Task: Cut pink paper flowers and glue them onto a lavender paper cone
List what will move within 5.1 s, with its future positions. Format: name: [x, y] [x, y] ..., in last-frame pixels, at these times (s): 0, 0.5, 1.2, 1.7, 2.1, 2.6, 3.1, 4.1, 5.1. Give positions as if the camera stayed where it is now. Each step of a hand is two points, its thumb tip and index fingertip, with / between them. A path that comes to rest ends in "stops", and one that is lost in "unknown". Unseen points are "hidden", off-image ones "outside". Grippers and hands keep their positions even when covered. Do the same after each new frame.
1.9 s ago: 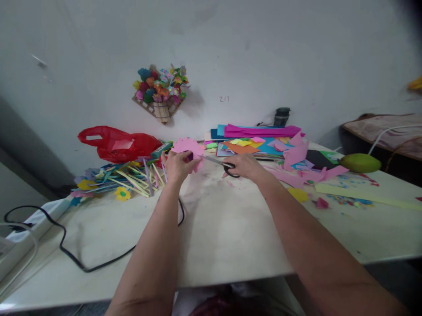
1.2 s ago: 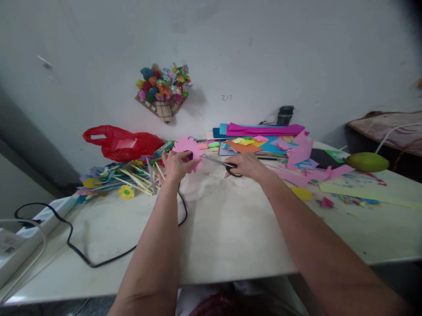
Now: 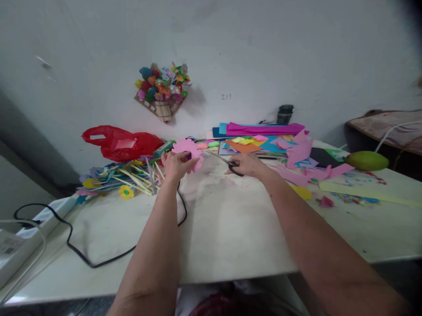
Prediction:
pink paper flower on lavender cone: [188, 150] [191, 151] [192, 153] [192, 153] [194, 153] [192, 153] [192, 153] [193, 151] [196, 152]
black-handled scissors: [228, 162] [224, 164] [220, 167] [219, 167] [218, 166] [216, 165] [217, 165] [219, 166] [224, 166]
left hand: [196, 158]/[191, 155] [197, 156]/[194, 156] [201, 156]/[197, 158] [203, 156]/[198, 159] [204, 156]/[199, 159] [204, 155]/[199, 158] [204, 154]/[200, 159] [203, 155]/[197, 157] [205, 156]/[201, 158]
right hand: [227, 170]/[229, 167] [217, 170]/[220, 169] [214, 173]/[220, 172] [214, 174]/[219, 168] [213, 173]/[217, 165] [212, 173]/[214, 163] [212, 172]/[216, 163] [215, 172]/[216, 167] [219, 172]/[221, 170]

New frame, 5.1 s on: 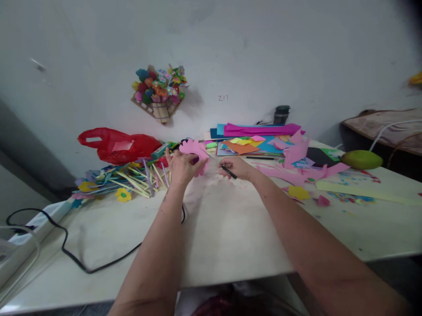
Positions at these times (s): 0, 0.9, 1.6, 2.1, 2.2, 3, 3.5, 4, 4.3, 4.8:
pink paper flower on lavender cone: [194, 154] [196, 152] [206, 158] [204, 159] [203, 159] [204, 156] [196, 155] [194, 157] [194, 156] [199, 156]
black-handled scissors: [222, 167] [222, 165] [221, 160] [226, 156] [226, 156] [228, 157] [223, 164] [223, 166] [220, 167] hidden
left hand: [203, 158]/[199, 159] [204, 158]/[201, 157] [206, 164]/[207, 162] [210, 166]/[208, 166] [210, 165]/[209, 166] [213, 162]/[211, 163] [205, 159]/[204, 161] [202, 157]/[202, 162] [201, 156]/[201, 161] [206, 155]/[201, 163]
right hand: [216, 173]/[219, 171] [218, 171]/[221, 168] [217, 166]/[215, 160] [219, 162]/[218, 157] [220, 161]/[221, 157] [222, 162]/[223, 158] [218, 171]/[222, 168] [218, 171]/[220, 167] [216, 176]/[219, 168] unknown

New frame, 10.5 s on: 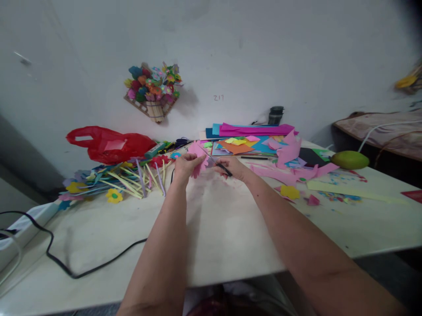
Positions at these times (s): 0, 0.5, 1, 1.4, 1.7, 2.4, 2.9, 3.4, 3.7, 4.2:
black-handled scissors: [219, 164] [218, 164] [219, 164] [219, 164] [219, 164] [221, 165] [217, 163] [214, 164] [212, 162] [210, 162]
right hand: [211, 170]/[215, 169] [209, 169]/[216, 168] [211, 169]/[215, 169] [212, 169]/[215, 168] [212, 169]/[215, 169] [214, 171]/[216, 169] [208, 167]/[216, 169] [209, 170]/[211, 166] [208, 169]/[211, 163] [206, 169]/[210, 161]

